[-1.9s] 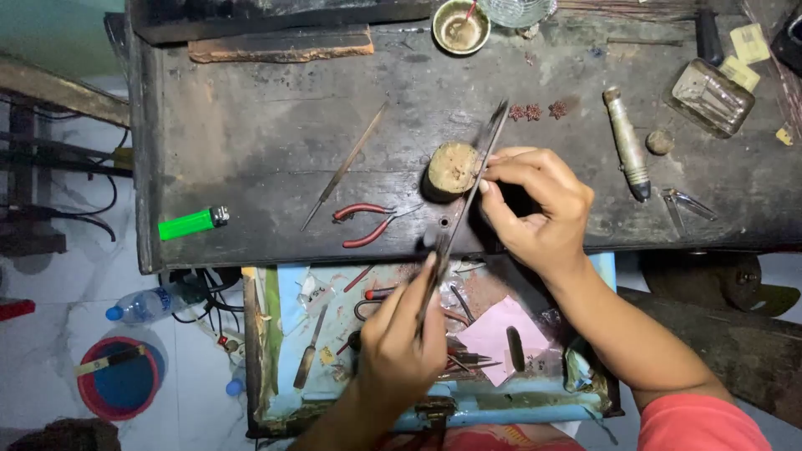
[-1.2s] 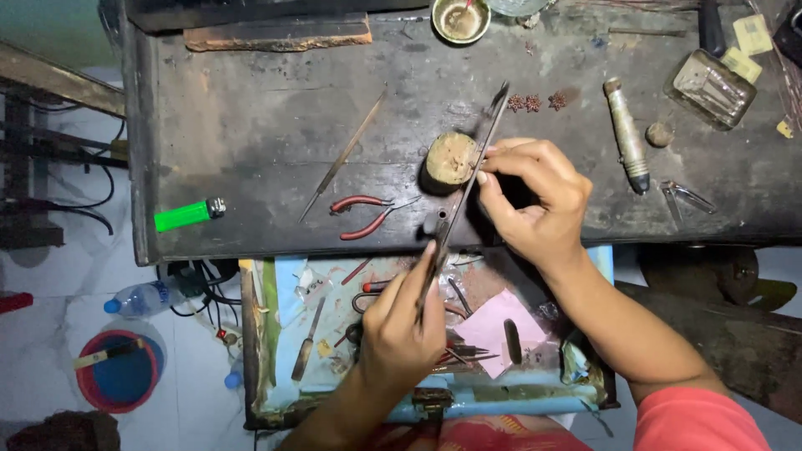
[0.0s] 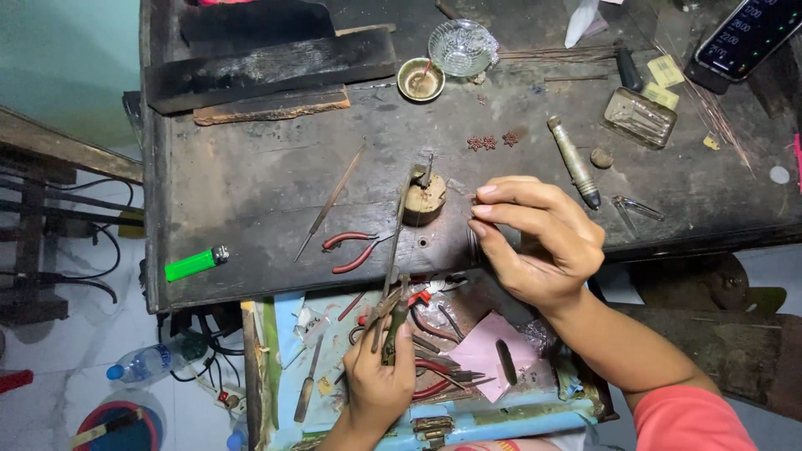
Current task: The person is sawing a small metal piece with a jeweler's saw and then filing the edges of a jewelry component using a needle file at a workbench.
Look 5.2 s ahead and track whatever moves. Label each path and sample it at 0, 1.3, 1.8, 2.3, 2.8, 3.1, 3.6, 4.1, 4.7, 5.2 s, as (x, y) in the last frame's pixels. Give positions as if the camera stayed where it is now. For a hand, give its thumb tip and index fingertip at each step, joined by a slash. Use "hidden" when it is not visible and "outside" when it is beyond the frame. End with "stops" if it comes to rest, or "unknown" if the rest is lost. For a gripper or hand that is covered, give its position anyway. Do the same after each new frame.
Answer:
jeweler's saw with green handle: (399, 266) (398, 266) (397, 265) (306, 253) stops
small copper ring: (474, 208) (470, 213) (474, 214) (477, 220) (477, 219) (480, 235) (463, 232) (466, 230) (466, 229) (453, 221)
left hand: (404, 328)/(409, 315) (404, 328)/(409, 311) (404, 328)/(407, 311) (341, 313)/(319, 280) (339, 307)/(320, 279) (339, 307)/(325, 278) stops
right hand: (477, 216)/(482, 209) (473, 224)/(483, 208) (495, 219)/(493, 196) (487, 233)/(497, 216) (469, 228)/(486, 216) (466, 243)/(513, 236) (459, 244)/(481, 224) (458, 231)/(468, 225) (448, 245)/(472, 199) (439, 239)/(459, 189)

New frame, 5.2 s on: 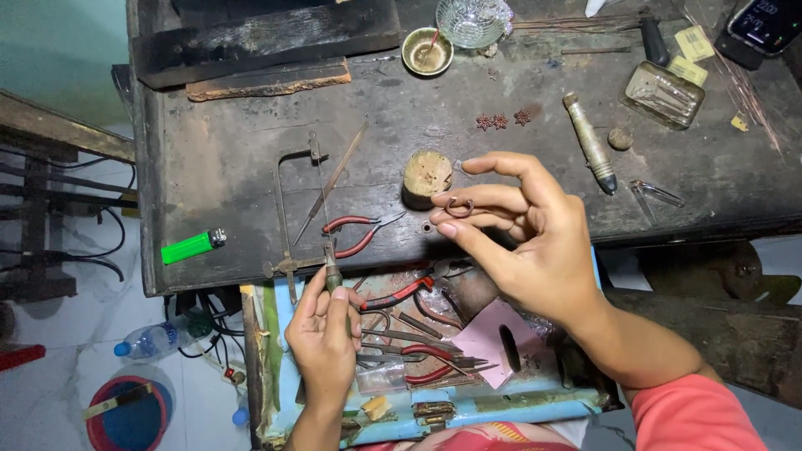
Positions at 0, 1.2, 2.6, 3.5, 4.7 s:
jeweler's saw with green handle: (306, 236) (425, 226) (444, 204) (449, 202) (432, 213)
small copper ring: (459, 207) (450, 166) stops
left hand: (340, 293)/(327, 263) (413, 294)/(400, 261) (424, 275)/(421, 235) (417, 281)/(422, 234) (416, 295)/(414, 258)
right hand: (443, 226)/(466, 172) (453, 171)/(452, 167) stops

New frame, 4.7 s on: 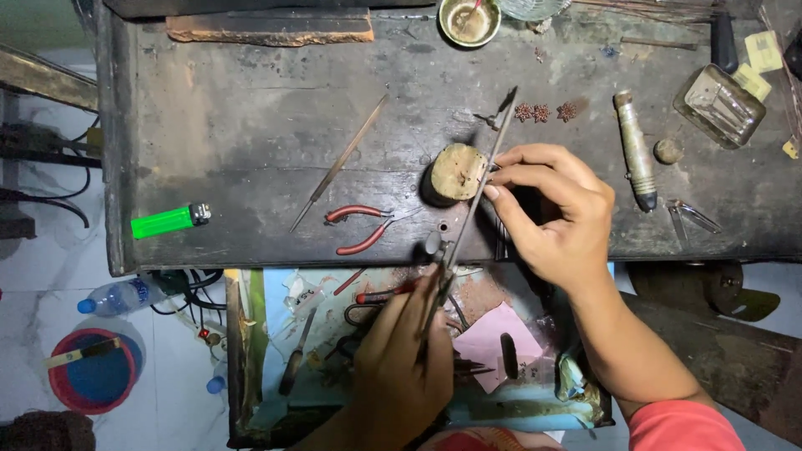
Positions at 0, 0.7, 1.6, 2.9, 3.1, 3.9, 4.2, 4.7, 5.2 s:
jeweler's saw with green handle: (464, 225) (473, 219) (476, 214) (470, 223) (468, 227) (472, 213) (465, 221) (460, 236) (479, 195)
left hand: (436, 319)/(436, 275) (440, 306)/(447, 270) (430, 305)/(440, 252) (429, 314)/(439, 272) (425, 321)/(432, 273) (437, 289)/(446, 247) (433, 299)/(444, 259) (433, 320)/(432, 273) (442, 274)/(450, 236)

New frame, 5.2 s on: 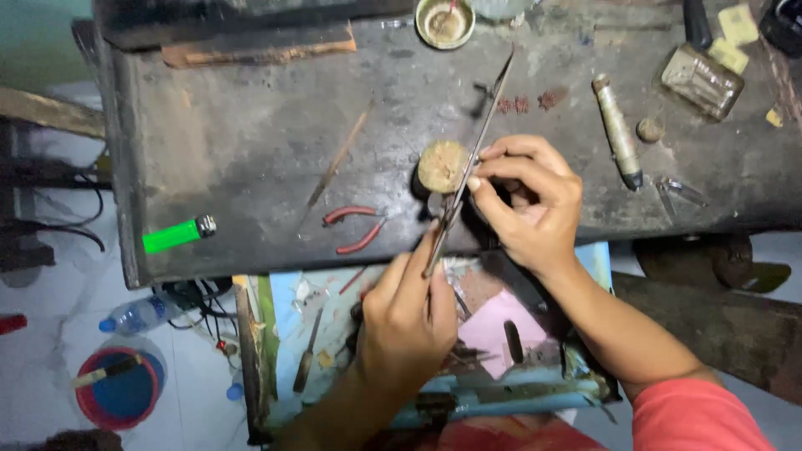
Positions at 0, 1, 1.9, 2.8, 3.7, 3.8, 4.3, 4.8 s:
jeweler's saw with green handle: (461, 185) (453, 210) (450, 208) (444, 212) (434, 237) (428, 246) (224, 211) (223, 199)
small copper ring: (475, 168) (473, 169) (472, 170) (471, 168) (471, 168) (470, 168) (509, 198) (506, 246)
left hand: (432, 263)/(437, 226) (424, 294)/(425, 279) (421, 295)/(426, 249) (419, 300)/(422, 249) (415, 312)/(421, 274) (409, 323)/(412, 282) (247, 269)/(241, 247) (399, 254)/(400, 234)
right hand: (473, 173)/(473, 176) (476, 173)/(474, 173) (474, 174)/(472, 174) (472, 173)/(473, 172) (472, 171)/(473, 173) (472, 172)/(473, 174) (498, 209)/(523, 194) (514, 257)/(516, 253)

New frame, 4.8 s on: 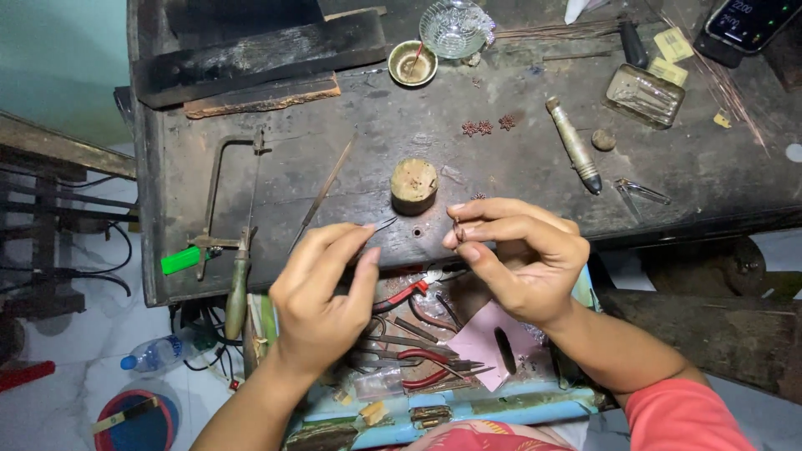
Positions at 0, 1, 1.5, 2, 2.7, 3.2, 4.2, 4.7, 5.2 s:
flat needle file: (322, 194) (316, 208) (306, 209) (413, 230) (416, 219) (418, 202) (421, 172) (422, 183) (424, 174)
small copper ring: (457, 233) (434, 185) stops
left hand: (370, 247)/(370, 230) (301, 230)/(300, 234) (297, 232)/(296, 233) (400, 283)/(400, 245) (408, 261)/(412, 230) (411, 248)/(413, 218) (405, 235)/(406, 201) (416, 217)/(419, 186) (414, 208)/(417, 177)
right hand: (464, 241)/(467, 239) (445, 187)/(462, 176) (435, 187)/(440, 188) stops

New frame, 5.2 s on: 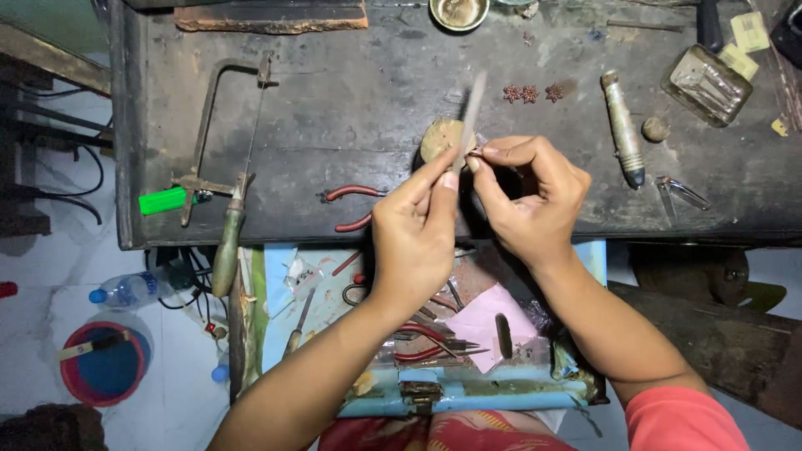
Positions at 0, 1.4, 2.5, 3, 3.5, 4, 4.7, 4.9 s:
flat needle file: (465, 140) (446, 143) (443, 202) (443, 200) (456, 171) (453, 175) (450, 151) (445, 192)
small copper ring: (474, 152) (476, 235) (474, 159) stops
left hand: (449, 179)/(458, 143) (465, 247)/(472, 238) (427, 256)/(435, 215) (425, 253)/(431, 218) (439, 221)/(447, 187) (436, 235)/(443, 203) (436, 198)/(445, 161) (435, 231)/(444, 196)
right hand: (478, 152)/(490, 160) (485, 247)/(488, 229) (484, 159)/(498, 148) (478, 160)/(488, 162) (481, 153)/(487, 163) stops

